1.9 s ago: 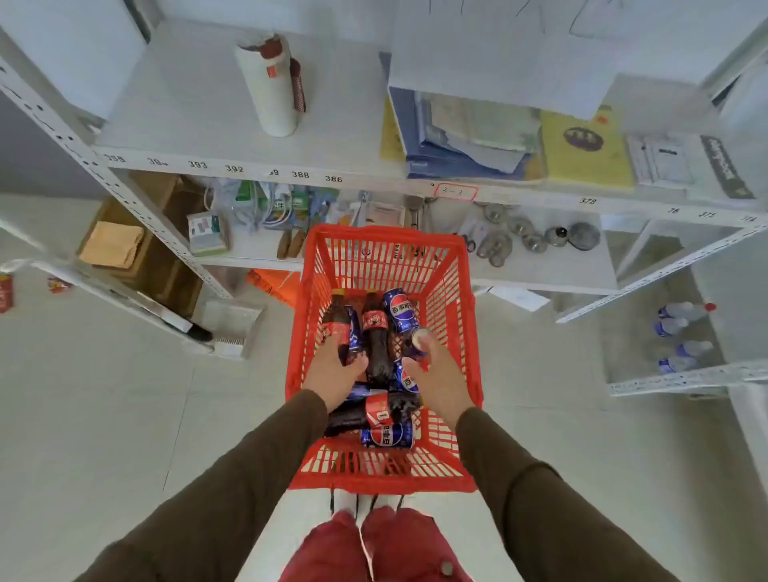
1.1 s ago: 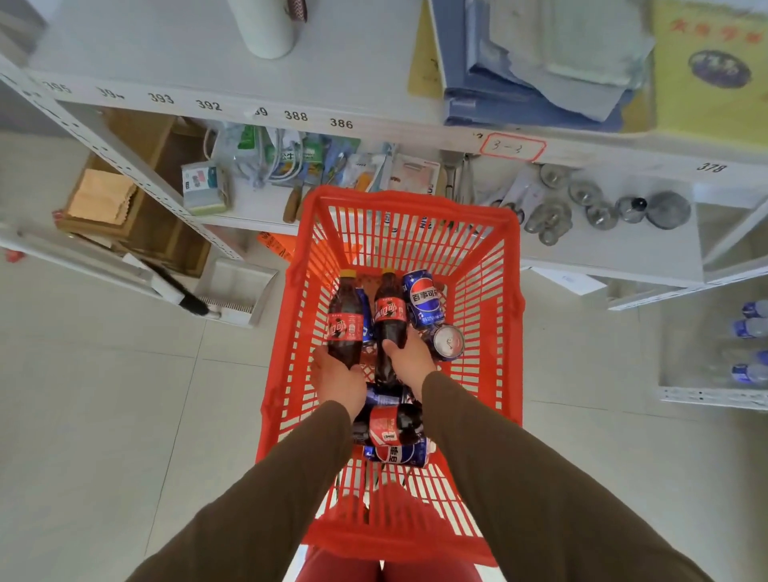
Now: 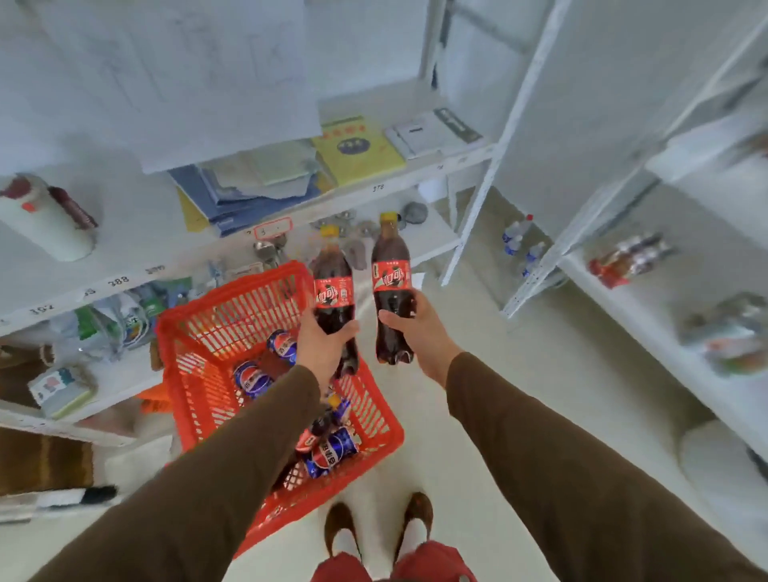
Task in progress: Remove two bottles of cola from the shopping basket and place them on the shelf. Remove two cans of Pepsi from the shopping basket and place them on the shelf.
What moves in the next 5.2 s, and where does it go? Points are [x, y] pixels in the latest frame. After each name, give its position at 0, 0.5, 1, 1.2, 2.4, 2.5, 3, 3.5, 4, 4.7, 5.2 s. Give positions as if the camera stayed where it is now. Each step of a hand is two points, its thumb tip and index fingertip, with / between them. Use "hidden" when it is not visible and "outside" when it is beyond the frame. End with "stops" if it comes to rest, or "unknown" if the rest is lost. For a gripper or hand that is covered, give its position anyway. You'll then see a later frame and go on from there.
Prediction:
cola bottle with yellow cap: [334, 298] [767, 366] outside outside outside outside outside outside stops
cola bottle with yellow cap: [391, 288] outside outside outside outside outside outside outside stops
left hand: [357, 321]/[331, 307] outside/[748, 369] outside outside outside outside outside outside outside [378, 458]/[325, 428] [270, 403]/[239, 394]
right hand: [379, 315]/[392, 293] outside outside outside outside outside outside outside outside [421, 402]/[408, 361] [295, 359]/[302, 330]

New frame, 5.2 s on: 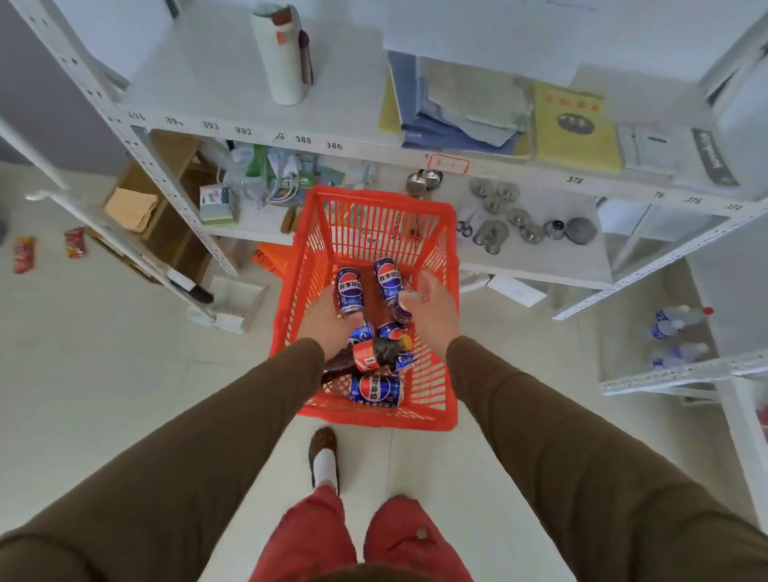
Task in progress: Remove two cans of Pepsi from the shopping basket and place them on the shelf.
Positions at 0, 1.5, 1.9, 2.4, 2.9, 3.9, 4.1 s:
blue Pepsi can: [349, 292] [346, 272] [386, 231] outside outside hidden hidden
blue Pepsi can: [389, 280] [384, 259] [445, 238] outside hidden hidden hidden
left hand: [360, 314]/[339, 290] [360, 280]/[341, 275] [402, 249]/[381, 228] outside/[762, 407] outside unknown
right hand: [403, 292]/[422, 271] [376, 276]/[386, 266] [425, 258]/[447, 241] outside outside unknown

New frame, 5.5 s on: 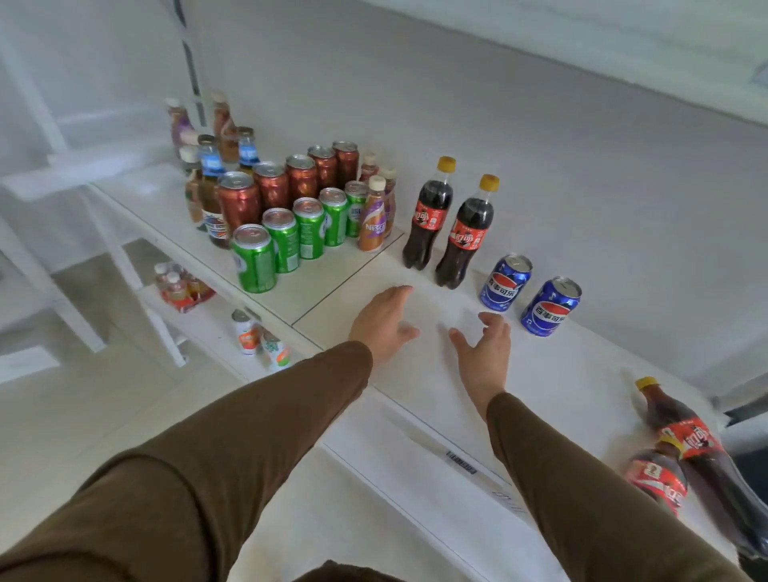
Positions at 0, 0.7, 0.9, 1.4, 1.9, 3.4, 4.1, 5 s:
blue Pepsi can: outside outside outside outside outside outside outside [75, 470]
blue Pepsi can: outside outside outside outside outside outside outside [166, 542]
left hand: [415, 328]/[405, 285] outside outside outside outside outside outside [68, 488]/[109, 403]
right hand: [455, 325]/[479, 314] outside outside outside outside outside outside [119, 535]/[176, 526]

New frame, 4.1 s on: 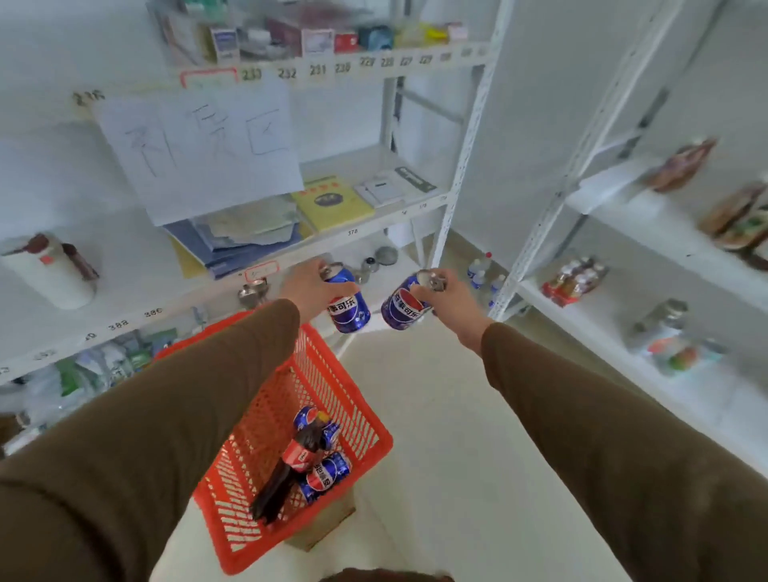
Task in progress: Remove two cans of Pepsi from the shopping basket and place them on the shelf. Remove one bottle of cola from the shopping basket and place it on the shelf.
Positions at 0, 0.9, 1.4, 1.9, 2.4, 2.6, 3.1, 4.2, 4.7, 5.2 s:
blue Pepsi can: [344, 299] outside outside outside outside outside outside hidden hidden hidden
blue Pepsi can: [410, 300] outside outside outside outside outside outside hidden hidden hidden
left hand: [359, 285]/[334, 270] outside outside outside outside outside outside [757, 482]/[720, 427] [477, 495]/[423, 474] [312, 456]/[263, 457]
right hand: [414, 287]/[427, 274] outside outside outside outside outside outside outside [509, 437]/[488, 393] [343, 423]/[334, 389]

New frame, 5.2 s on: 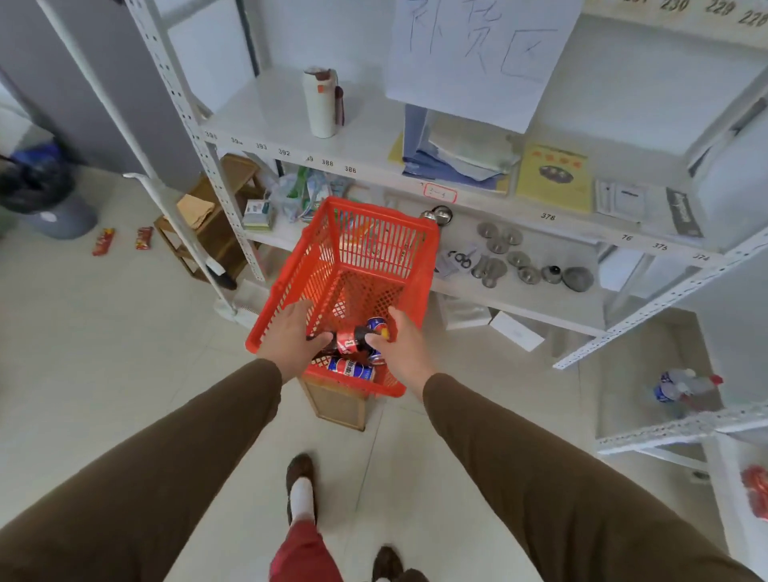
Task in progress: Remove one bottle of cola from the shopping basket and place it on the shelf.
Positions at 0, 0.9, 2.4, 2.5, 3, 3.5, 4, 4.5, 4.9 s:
cola bottle with yellow cap: [346, 341] [346, 333] outside hidden hidden hidden hidden hidden hidden
left hand: [332, 330]/[309, 300] [335, 319]/[333, 306] outside outside unknown
right hand: [369, 331]/[390, 306] [350, 325]/[354, 345] outside unknown

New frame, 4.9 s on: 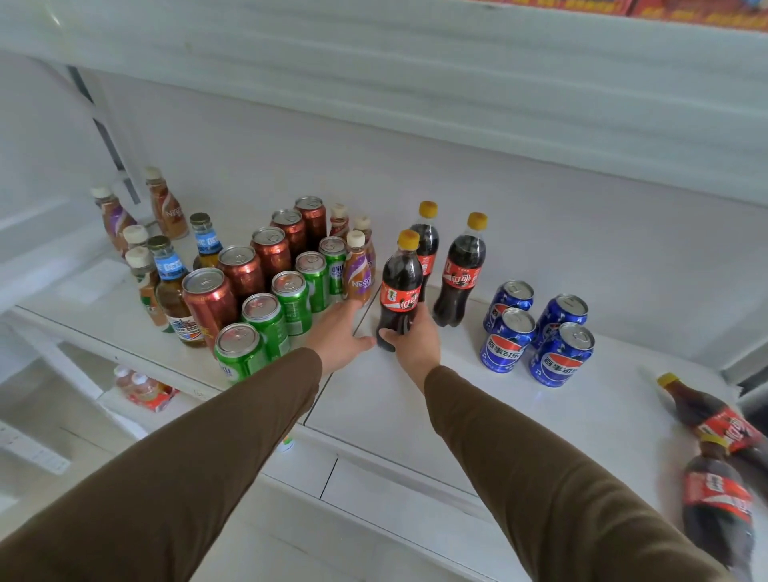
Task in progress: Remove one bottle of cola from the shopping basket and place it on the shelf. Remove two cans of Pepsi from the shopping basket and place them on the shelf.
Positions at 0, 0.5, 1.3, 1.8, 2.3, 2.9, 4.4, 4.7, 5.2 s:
left hand: [375, 337]/[362, 300] [373, 341]/[359, 303] outside/[69, 520] unknown
right hand: [383, 333]/[403, 310] [383, 329]/[408, 309] [141, 563]/[167, 476] outside unknown

